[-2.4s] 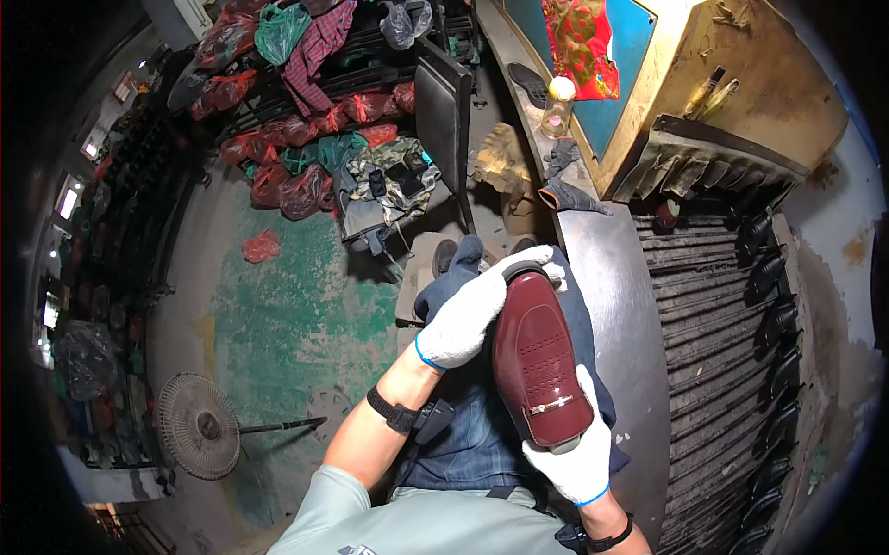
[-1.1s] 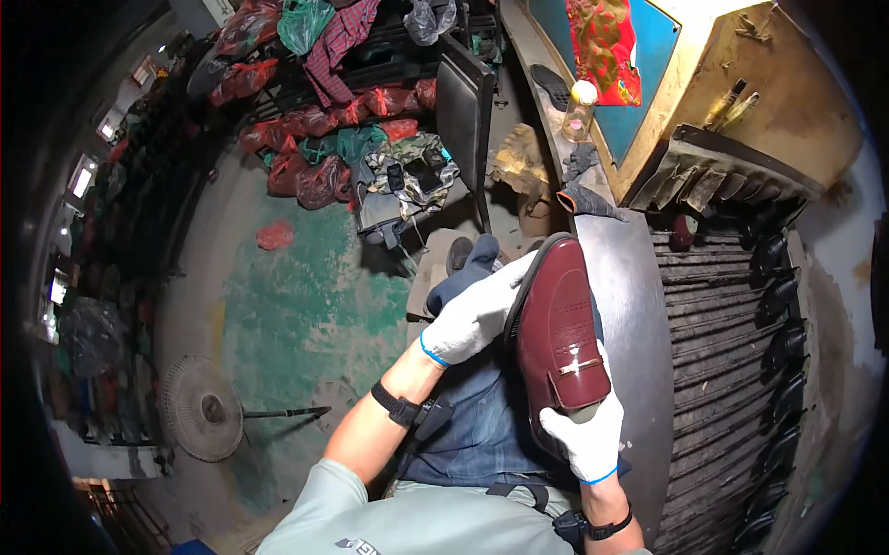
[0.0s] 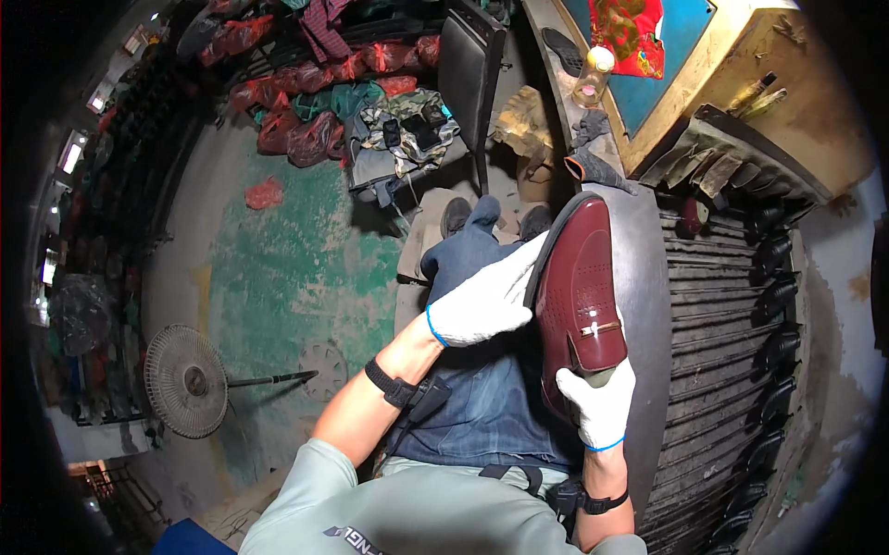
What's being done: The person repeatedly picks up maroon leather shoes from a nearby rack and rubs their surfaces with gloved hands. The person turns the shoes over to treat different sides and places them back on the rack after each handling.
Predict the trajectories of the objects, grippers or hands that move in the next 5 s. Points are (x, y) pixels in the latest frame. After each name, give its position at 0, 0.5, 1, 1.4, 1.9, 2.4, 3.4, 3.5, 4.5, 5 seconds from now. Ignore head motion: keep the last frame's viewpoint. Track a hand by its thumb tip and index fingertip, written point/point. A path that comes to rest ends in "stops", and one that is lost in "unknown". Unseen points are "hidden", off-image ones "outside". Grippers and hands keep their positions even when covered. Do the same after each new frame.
maroon leather loafer: (579, 302) (548, 284) (506, 301) (462, 331) (493, 321) (515, 305) (574, 365) (573, 370) (534, 398) (506, 404)
black rubber sole: (538, 275) (505, 262) (530, 250) (499, 295) (549, 296) (586, 345) (613, 369) (612, 375) (565, 430) (539, 410)
left hand: (540, 321)/(551, 236) (491, 263)/(530, 225) (494, 270)/(509, 213) (424, 304)/(468, 261) (408, 263)/(437, 249) (455, 299)/(501, 280) (555, 339)/(566, 318) (555, 348)/(565, 322) (526, 442)/(540, 419) (505, 404)/(508, 388)
right hand: (559, 374)/(598, 322) (518, 366)/(581, 306) (497, 385)/(551, 314) (477, 405)/(504, 337) (592, 366)/(627, 310) (615, 348)/(624, 288) (630, 373)/(609, 322) (622, 380)/(607, 326) (584, 425)/(563, 395) (543, 443)/(558, 389)

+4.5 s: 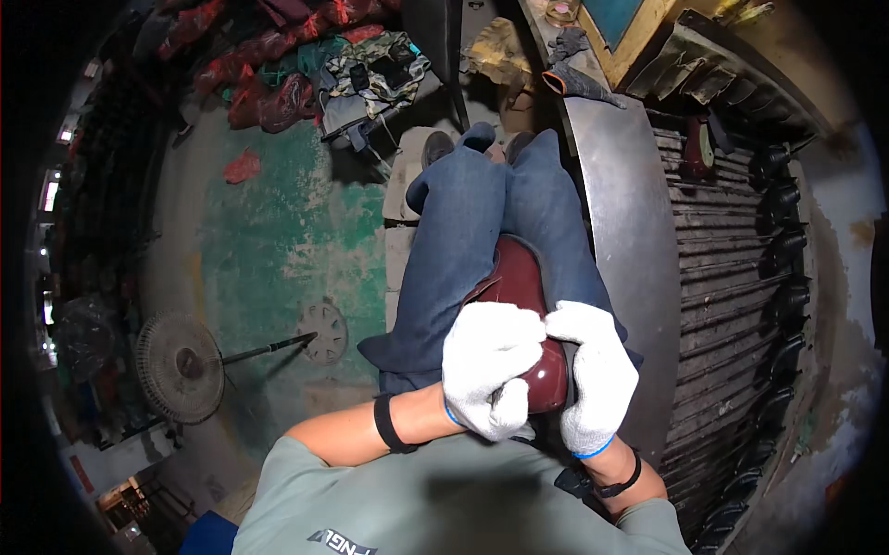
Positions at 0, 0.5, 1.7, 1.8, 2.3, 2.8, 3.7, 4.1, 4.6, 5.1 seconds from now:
maroon leather loafer: (525, 326) (497, 338) (495, 252) (522, 214) (577, 263) (570, 253) (539, 198) (525, 196) (538, 214) (528, 234)
black rubber sole: (567, 364) (535, 343) (529, 242) (531, 246) (539, 263) (541, 285) (531, 270) (523, 272) (501, 221) (488, 181)
left hand: (520, 381)/(535, 352) (495, 338)/(500, 321) (501, 306)/(460, 253) (527, 319)/(490, 236) (474, 175)/(495, 150) (532, 185)/(522, 149) (484, 189)/(535, 190) (475, 190)/(533, 186) (505, 234)/(519, 210) (539, 196)/(533, 136)
right hand: (588, 355)/(561, 321) (543, 381)/(555, 316) (494, 258)/(552, 182) (507, 299)/(561, 215) (612, 289)/(545, 248) (601, 270)/(560, 241) (497, 280)/(578, 169) (574, 241)/(566, 178) (523, 285)/(562, 215) (509, 340)/(560, 253)

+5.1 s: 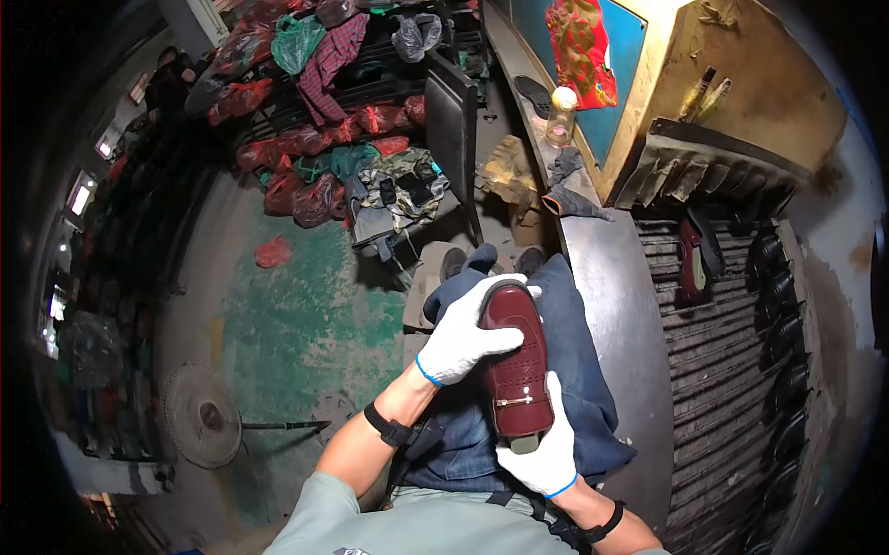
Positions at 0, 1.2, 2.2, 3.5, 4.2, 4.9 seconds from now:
maroon leather loafer: (517, 364) (715, 360) hidden hidden (709, 421) (709, 421)
maroon leather loafer: (692, 259) (692, 259) (710, 290) (685, 325) (534, 375) (506, 371)
black rubber sole: (710, 244) (710, 244) (693, 272) (482, 363) (477, 333) (472, 287)
left hand: (523, 336)/(524, 281) (481, 291)/(501, 282) (529, 332)/(556, 308) (481, 283)/(505, 259) (471, 284)/(518, 264) (463, 291)/(512, 266)
right hand: (499, 448)/(548, 377) (745, 320)/(765, 325) (669, 326)/(681, 304) (680, 385)/(669, 355) (510, 467)/(573, 389) (495, 456)/(551, 384)

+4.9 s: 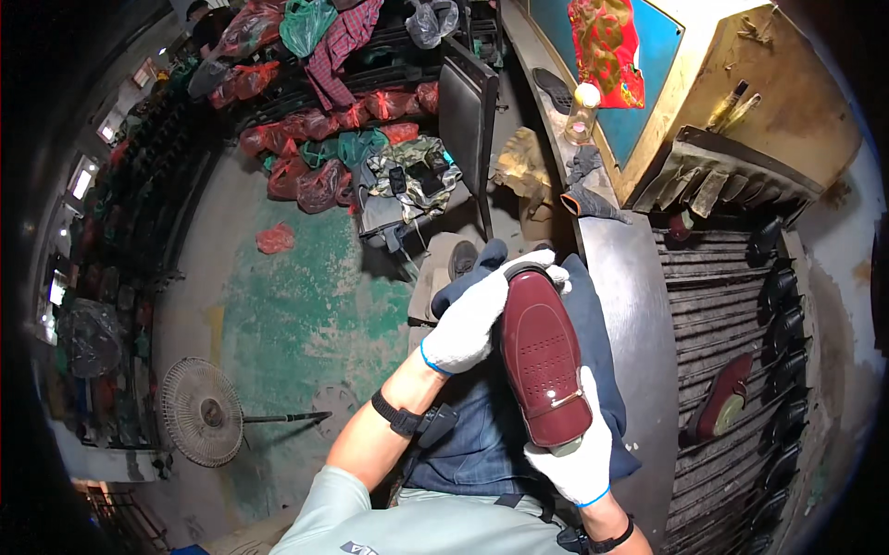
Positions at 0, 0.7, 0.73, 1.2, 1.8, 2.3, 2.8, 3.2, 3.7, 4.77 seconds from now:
maroon leather loafer: (545, 358) (534, 349) (535, 348) (520, 334) (526, 318) (541, 374) (565, 357) (567, 370) (537, 395) (521, 406)
black rubber sole: (517, 275) (503, 273) (504, 273) (487, 256) (608, 373) (594, 382) (602, 369) (604, 379) (580, 401) (553, 415)
left hand: (508, 279)/(549, 255) (533, 304)/(530, 254) (533, 302)/(529, 254) (520, 287)/(508, 253) (461, 297)/(489, 286) (513, 357)/(527, 312) (539, 333)/(549, 315) (536, 351)/(554, 339) (515, 388)/(507, 357) (516, 440)/(513, 406)
right hand: (526, 444)/(580, 372) (517, 432)/(570, 363) (516, 430)/(570, 362) (512, 418)/(564, 347) (598, 418)/(597, 347) (561, 406)/(591, 332) (618, 378)/(600, 328) (616, 382)/(593, 337) (589, 421)/(584, 366) (598, 351)/(565, 331)

